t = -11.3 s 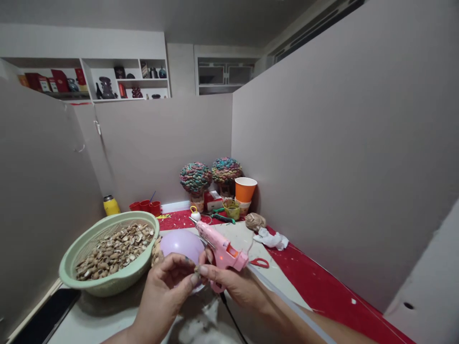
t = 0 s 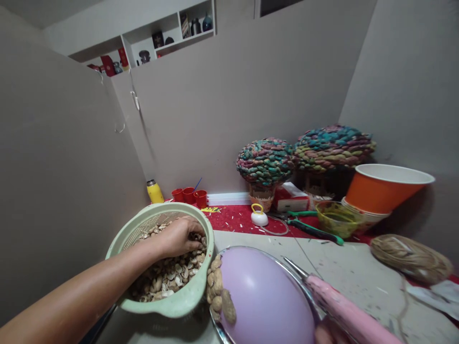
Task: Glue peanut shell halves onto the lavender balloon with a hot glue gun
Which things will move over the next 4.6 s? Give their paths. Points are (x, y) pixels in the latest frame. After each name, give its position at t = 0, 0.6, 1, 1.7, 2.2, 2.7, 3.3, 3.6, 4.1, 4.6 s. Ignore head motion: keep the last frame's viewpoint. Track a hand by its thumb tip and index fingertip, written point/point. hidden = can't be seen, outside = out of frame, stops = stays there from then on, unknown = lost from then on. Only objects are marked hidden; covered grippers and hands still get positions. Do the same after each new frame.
peanut shell half: hidden hidden (245, 275) outside outside outside outside outside outside outside
left hand: (201, 246)/(209, 243) (201, 238)/(205, 236) (248, 288)/(241, 271) outside outside outside unknown

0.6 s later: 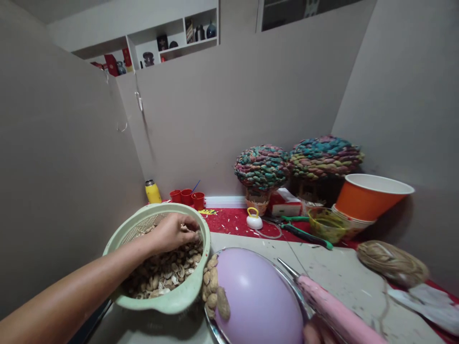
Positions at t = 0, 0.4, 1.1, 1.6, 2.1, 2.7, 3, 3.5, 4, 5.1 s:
peanut shell half: hidden (241, 272) outside outside outside outside outside outside outside outside
left hand: (198, 238)/(203, 236) (244, 284)/(238, 268) outside outside outside unknown

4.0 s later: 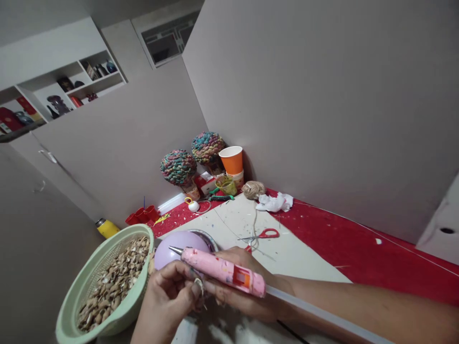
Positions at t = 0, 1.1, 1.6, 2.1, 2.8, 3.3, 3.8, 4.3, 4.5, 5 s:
pink hot glue gun: (220, 270) (215, 269) (215, 272) (218, 263) (224, 281) (224, 277) (224, 272) (222, 285) (225, 277) (223, 276)
peanut shell half: (199, 286) (202, 282) (202, 281) (194, 279) (195, 279) (181, 268) (201, 279) (202, 288) (204, 283) (201, 280)
left hand: (204, 283)/(197, 288) (204, 278)/(197, 284) (203, 279)/(198, 288) (198, 271)/(189, 275) (198, 272)/(192, 269) (180, 263)/(173, 261) (203, 281)/(200, 279) (202, 286)/(207, 290) (205, 286)/(205, 290) (202, 285)/(203, 286)
right hand: (208, 288)/(215, 293) (211, 289)/(224, 284) (212, 292)/(224, 285) (209, 277)/(221, 284) (212, 292)/(218, 294) unknown

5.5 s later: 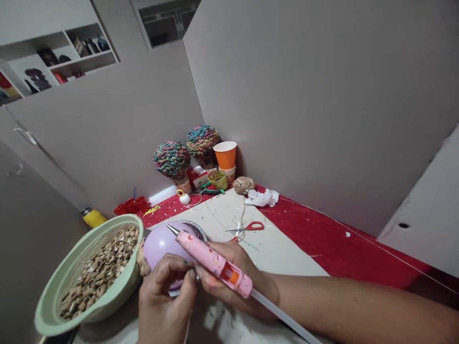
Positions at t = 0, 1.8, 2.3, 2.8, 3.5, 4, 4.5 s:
pink hot glue gun: (212, 261) (221, 258) (213, 257) (216, 254) (217, 248) (216, 250) (224, 246)
peanut shell half: (194, 270) (184, 264) (187, 262) (187, 262) (193, 263) (193, 264) (157, 252)
left hand: (193, 271)/(192, 276) (186, 259)/(179, 259) (188, 260)/(182, 258) (188, 258)/(182, 255) (195, 268)/(188, 255) (197, 272)/(189, 258) (159, 256)/(152, 244)
right hand: (199, 273)/(212, 274) (192, 267)/(206, 276) (191, 269)/(205, 273) (194, 272)/(204, 268) (194, 259)/(200, 261) (195, 264)/(201, 263) (197, 257)/(201, 260)

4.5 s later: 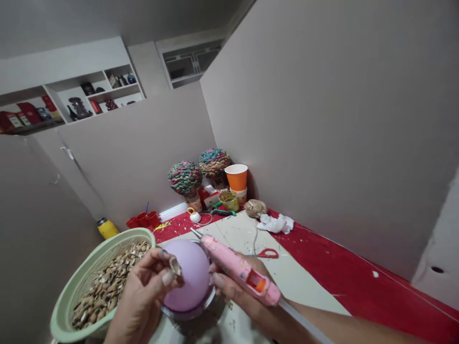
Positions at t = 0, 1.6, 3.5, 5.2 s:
pink hot glue gun: (237, 269) (204, 268) hidden (205, 264)
peanut shell half: (175, 267) (165, 251) (166, 249) (165, 245)
left hand: (177, 269)/(170, 258) (169, 251)/(161, 251) (166, 251)/(159, 246) (164, 247)/(154, 243)
right hand: (211, 276)/(215, 281) (196, 270)/(215, 277) unknown

